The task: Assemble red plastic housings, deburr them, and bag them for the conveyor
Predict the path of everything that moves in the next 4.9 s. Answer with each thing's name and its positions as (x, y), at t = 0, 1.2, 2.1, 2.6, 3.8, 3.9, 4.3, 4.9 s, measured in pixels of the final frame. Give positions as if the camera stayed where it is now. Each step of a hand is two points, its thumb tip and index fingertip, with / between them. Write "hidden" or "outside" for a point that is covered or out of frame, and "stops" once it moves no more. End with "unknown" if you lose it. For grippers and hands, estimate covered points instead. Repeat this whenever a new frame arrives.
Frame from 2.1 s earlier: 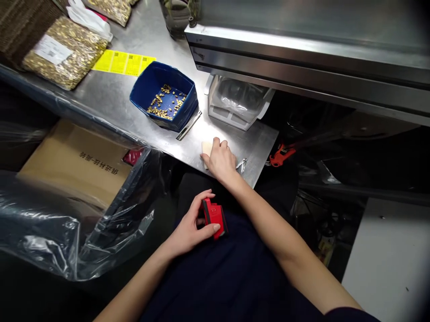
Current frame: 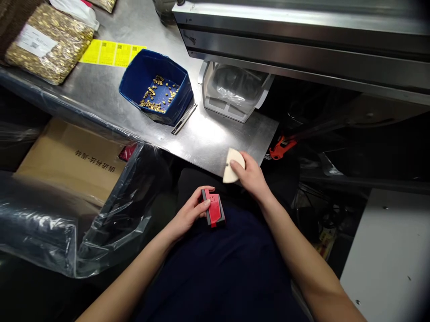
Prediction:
red and black plastic housing: (214, 208) (232, 202) (237, 201) (233, 203) (228, 213) (228, 212) (225, 215) (222, 209)
beige semicircular scraper: (233, 165) (222, 144) stops
left hand: (211, 199)/(214, 190) (225, 187)/(234, 185) (229, 189)/(239, 180) (246, 220)/(236, 178) (227, 193)/(235, 188) (226, 193)/(235, 188) (218, 189)/(236, 192) (223, 208)/(222, 186)
right hand: (230, 161)/(230, 157) (235, 204)/(237, 214) (244, 193)/(240, 205) (244, 184)/(235, 194) (230, 209)/(239, 226) (227, 211)/(238, 227) (227, 215)/(237, 232) (230, 207)/(230, 214)

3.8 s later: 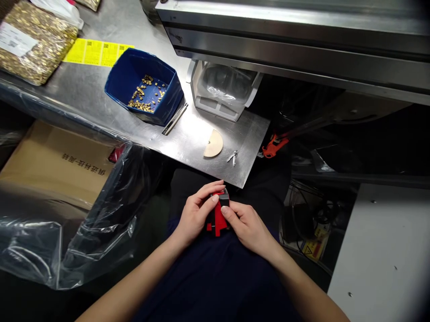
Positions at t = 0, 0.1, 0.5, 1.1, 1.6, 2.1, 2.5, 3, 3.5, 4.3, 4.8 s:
red and black plastic housing: (219, 213) (219, 213) (216, 216) (214, 209) (207, 206) (183, 201) (181, 201) (196, 236) (201, 232) stops
beige semicircular scraper: (214, 144) (214, 144) (214, 144) (214, 144) (214, 144) (210, 143) (209, 154) (213, 246) (212, 222) (214, 225) (212, 221)
left hand: (218, 193)/(226, 188) (217, 193)/(226, 188) (209, 189)/(227, 192) (214, 208)/(214, 186) (182, 190)/(204, 177) (164, 187)/(191, 185) (166, 187)/(192, 186) (193, 203)/(213, 205) (201, 203)/(215, 214) (201, 204)/(209, 217) (200, 203)/(211, 215)
right hand: (221, 209)/(230, 226) (218, 211)/(230, 227) (218, 215)/(229, 232) (221, 207)/(222, 214) (220, 199)/(216, 209) (206, 146)/(221, 140) (204, 156)/(208, 151) (213, 253)/(224, 252) (212, 235)/(225, 236) (208, 229)/(221, 232) (207, 230)/(221, 233)

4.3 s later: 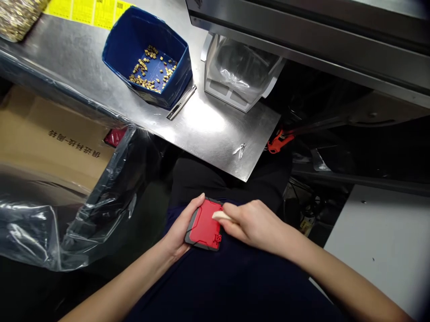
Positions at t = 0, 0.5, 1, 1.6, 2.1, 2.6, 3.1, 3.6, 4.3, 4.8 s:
red and black plastic housing: (205, 224) (203, 223) (205, 222) (204, 219) (209, 217) (186, 193) (187, 188) (187, 212) (199, 208) (196, 196)
beige semicircular scraper: (221, 216) (219, 212) (205, 223) (215, 212) (212, 214) (203, 130) stops
orange air blow gun: (280, 140) (280, 140) (280, 140) (280, 140) (280, 140) (280, 140) (273, 145) (269, 194) (256, 215) (260, 221)
left hand: (206, 195)/(214, 208) (206, 194)/(216, 206) (211, 194)/(218, 214) (209, 191)/(216, 208) (211, 188)/(218, 208) (173, 176)/(195, 179) (170, 175)/(189, 178) (190, 203)/(195, 184) (198, 230)/(204, 182) (207, 210)/(186, 170)
right hand: (215, 220)/(226, 223) (214, 221)/(226, 224) (211, 235)/(222, 231) (216, 223)/(230, 224) (215, 223)/(229, 224) (222, 125)/(225, 120) (275, 146)/(268, 139) (275, 196)/(268, 194) (247, 224)/(266, 218) (251, 227)/(266, 225)

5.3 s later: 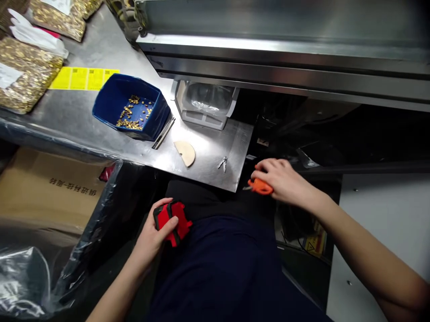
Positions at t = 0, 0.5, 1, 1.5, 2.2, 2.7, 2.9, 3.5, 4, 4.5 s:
red and black plastic housing: (173, 222) (211, 207) (215, 202) (220, 197) (234, 211) (227, 204) (223, 207) (212, 205) (232, 221) (247, 192)
orange air blow gun: (261, 187) (258, 151) (262, 148) stops
left hand: (180, 216)/(171, 200) (203, 191)/(208, 196) (211, 194)/(208, 188) (211, 184)/(214, 191) (242, 246)/(226, 182) (230, 218)/(225, 189) (226, 222)/(221, 190) (204, 213)/(198, 187) (218, 218)/(228, 196) (223, 174)/(230, 165)
right hand: (269, 186)/(255, 181) (263, 150)/(258, 143) (266, 159)/(266, 151) (229, 198)/(221, 212) (250, 203)/(246, 191) (241, 214)/(241, 187) (241, 221)/(238, 194) (232, 221)/(233, 188) (243, 209)/(231, 211) (258, 194)/(254, 193)

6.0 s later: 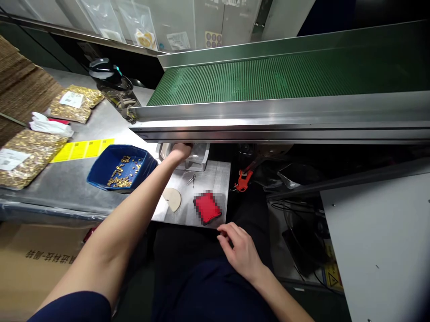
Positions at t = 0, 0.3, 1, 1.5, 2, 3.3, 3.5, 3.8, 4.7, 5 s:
red and black plastic housing: (208, 207) (208, 207) (208, 207) (208, 207) (206, 208) (224, 230) (223, 229) (224, 226) (229, 224) (215, 239)
small clear plastic bag: hidden (188, 163) (179, 211) (184, 256) (202, 257) (217, 218) (219, 215) (222, 219) (228, 225) (213, 239)
left hand: (198, 143)/(195, 143) (186, 159)/(187, 164) (164, 207)/(163, 203) (167, 274)/(169, 272) (186, 260)/(175, 284) (224, 240)/(226, 239) (224, 237)/(227, 233) (233, 248)/(239, 243) (237, 258)/(242, 261) (205, 232)/(203, 234)
right hand: (222, 236)/(217, 233) (225, 212)/(219, 214) (194, 213)/(202, 221) (188, 257)/(185, 235) (210, 214)/(211, 217) (227, 242)/(228, 245) (227, 241)/(227, 242) (228, 241)/(228, 243) (236, 228)/(232, 234) (222, 249)/(222, 245)

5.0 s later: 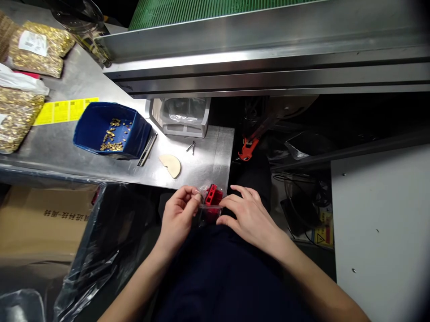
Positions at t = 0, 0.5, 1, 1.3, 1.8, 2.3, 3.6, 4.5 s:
red and black plastic housing: (212, 202) (201, 202) (200, 200) (205, 200) (201, 204) (195, 230) (193, 223) (193, 212)
small clear plastic bag: (212, 203) (205, 203) (203, 199) (207, 197) (205, 202) (202, 227) (196, 226) (198, 216)
left hand: (203, 195)/(200, 198) (192, 200)/(194, 203) (188, 195)/(193, 195) (194, 189)/(200, 190) (206, 184)/(207, 180) (212, 208)/(217, 210) (194, 236)/(197, 195) (170, 200)/(204, 182)
right hand: (220, 212)/(220, 209) (213, 197)/(212, 190) (214, 192)/(213, 194) (212, 206)/(208, 183) (215, 181)/(216, 183) (215, 214)/(204, 206) (202, 205)/(206, 207) (211, 209)/(205, 213)

